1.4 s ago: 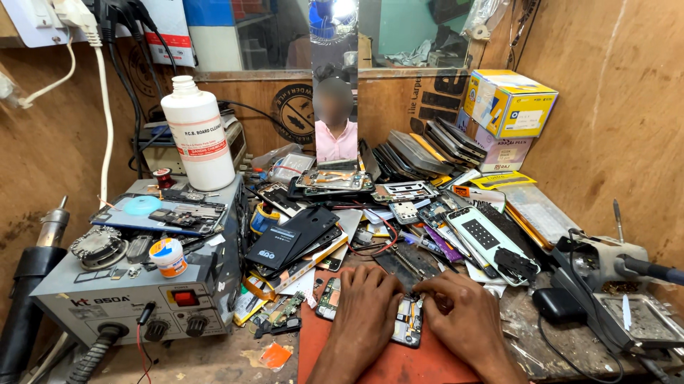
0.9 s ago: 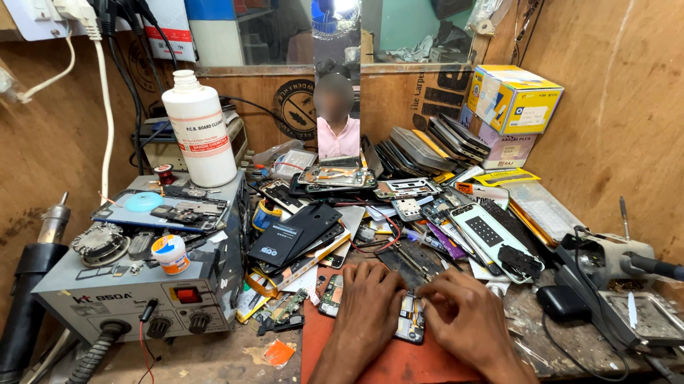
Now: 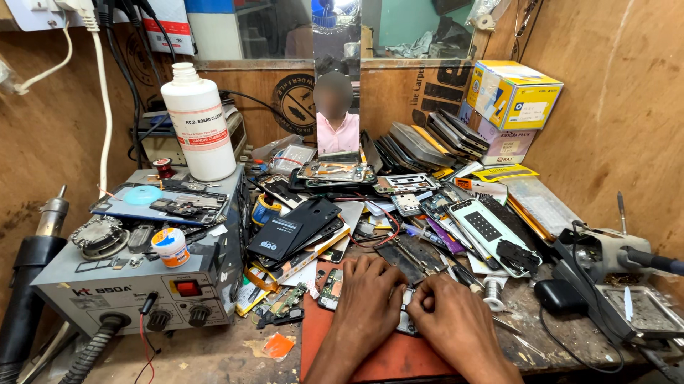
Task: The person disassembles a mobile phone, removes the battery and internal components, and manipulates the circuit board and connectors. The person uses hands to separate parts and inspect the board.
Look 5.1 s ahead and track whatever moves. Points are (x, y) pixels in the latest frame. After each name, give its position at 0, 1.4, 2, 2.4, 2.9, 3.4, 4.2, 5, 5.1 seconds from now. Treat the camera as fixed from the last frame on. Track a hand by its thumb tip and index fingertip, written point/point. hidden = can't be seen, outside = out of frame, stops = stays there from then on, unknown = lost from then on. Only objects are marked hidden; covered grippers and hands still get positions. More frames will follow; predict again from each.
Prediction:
small green circuit board: hidden (425, 284) (425, 284) (425, 284) (425, 284) (427, 285) (429, 286) (436, 300) (436, 301)
right hand: (417, 300)/(426, 304) (417, 300)/(423, 295) (414, 311)/(421, 299) (425, 323)/(422, 307) (426, 315)/(427, 298) (419, 298)/(424, 291) (424, 292)/(438, 286) (420, 298)/(427, 292) (422, 296)/(429, 291)

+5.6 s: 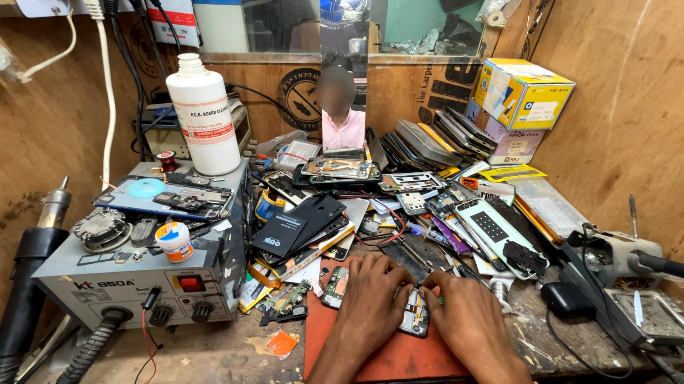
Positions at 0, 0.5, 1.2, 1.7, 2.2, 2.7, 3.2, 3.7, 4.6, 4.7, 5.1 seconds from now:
small green circuit board: (440, 300) (448, 294) (425, 302) stops
left hand: (409, 290)/(408, 283) (409, 288)/(410, 282) (407, 283)/(408, 280) (408, 283)/(407, 280) (408, 284)/(407, 282) (407, 283)/(408, 280) (407, 283)/(407, 280) (406, 283)/(407, 280) (407, 286)/(409, 280) (407, 286)/(409, 281) (424, 319)/(415, 292)
right hand: (427, 295)/(431, 288) (424, 286)/(429, 282) (432, 297)/(424, 286) (425, 301)/(424, 294) (427, 301)/(427, 294) (423, 316)/(420, 296) (432, 289)/(426, 291) (429, 287)/(427, 292) (426, 294)/(425, 292) stops

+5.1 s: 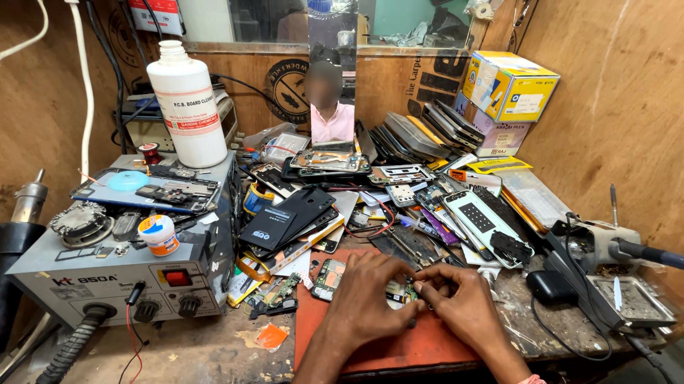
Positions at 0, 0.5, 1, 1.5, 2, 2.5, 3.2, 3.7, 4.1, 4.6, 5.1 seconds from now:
small green circuit board: (411, 290) (414, 292) (412, 293) (415, 293) (416, 293) (416, 294) (415, 293) (415, 294) (413, 294) (410, 292) (408, 268)
left hand: (415, 309)/(406, 282) (414, 308)/(406, 287) (413, 302)/(405, 289) (410, 303)/(407, 290) (419, 302)/(406, 290) (417, 306)/(407, 295) (406, 297)/(407, 291) (395, 285)/(402, 279) (391, 287)/(395, 275) (387, 336)/(400, 265) (389, 312)/(395, 254)
right hand: (420, 287)/(418, 279) (424, 288)/(418, 279) (420, 294)/(417, 285) (421, 296)/(418, 285) (421, 297)/(416, 285) (421, 298)/(417, 285) (418, 300)/(415, 285) (421, 300)/(417, 286) (419, 299)/(419, 285) (419, 300)/(418, 283) (415, 274)/(412, 266)

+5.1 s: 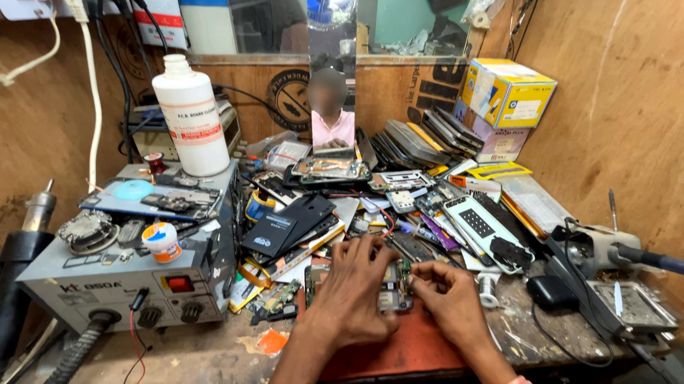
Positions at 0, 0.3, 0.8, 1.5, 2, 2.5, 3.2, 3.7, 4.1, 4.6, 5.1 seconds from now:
left hand: (384, 317)/(390, 260) (403, 275)/(394, 259) (402, 273)/(397, 257) (400, 271)/(395, 261) (405, 272)/(395, 261) (401, 274)/(394, 265) (402, 271)/(394, 264) (402, 274)/(394, 261) (402, 273)/(395, 261) (402, 273)/(393, 262) (401, 279)/(395, 265)

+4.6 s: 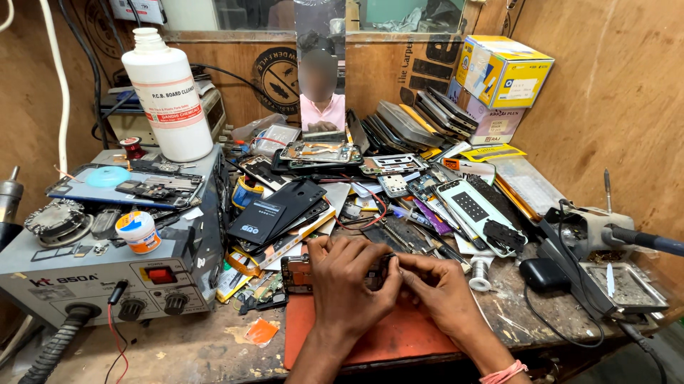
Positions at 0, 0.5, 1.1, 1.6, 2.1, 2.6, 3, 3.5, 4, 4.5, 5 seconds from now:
small green circuit board: hidden hidden (389, 261) (386, 259) (385, 260) (397, 264) (411, 253) (408, 253) (398, 262) (395, 262) (410, 252)
left hand: (394, 262)/(384, 251) (392, 268)/(386, 254) (382, 274)/(387, 248) (378, 273)/(383, 244) stops
right hand: (400, 273)/(390, 258) (399, 273)/(391, 258) (396, 273)/(399, 264) (394, 272)/(396, 257) (395, 276)/(395, 257) (407, 283)/(405, 277) (422, 268)/(420, 261) (418, 266)/(417, 254) (406, 269)/(402, 260) (403, 269)/(399, 261) (412, 260)/(411, 236)

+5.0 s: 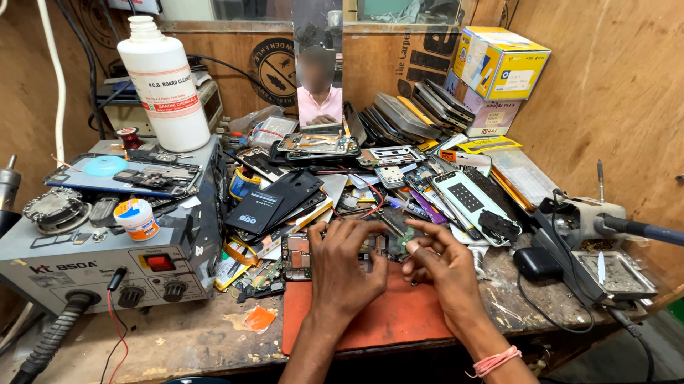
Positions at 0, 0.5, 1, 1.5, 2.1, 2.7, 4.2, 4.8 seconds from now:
small green circuit board: (407, 239) (406, 250) (392, 254) (380, 280) (393, 260) (404, 241) (393, 249) (397, 248)
left hand: (374, 253)/(380, 228) (367, 248)/(379, 230) (367, 250)/(379, 231) (360, 247)/(379, 230) (360, 244)/(377, 229) (368, 248)/(379, 230) (371, 247)/(383, 241) (371, 244)/(382, 240)
right hand: (410, 246)/(409, 223) (408, 253)/(405, 239) (401, 261)/(396, 251) (374, 289)/(393, 280) (378, 298)/(377, 283) (409, 251)/(400, 234) (401, 257)/(397, 245) (406, 253)/(405, 242)

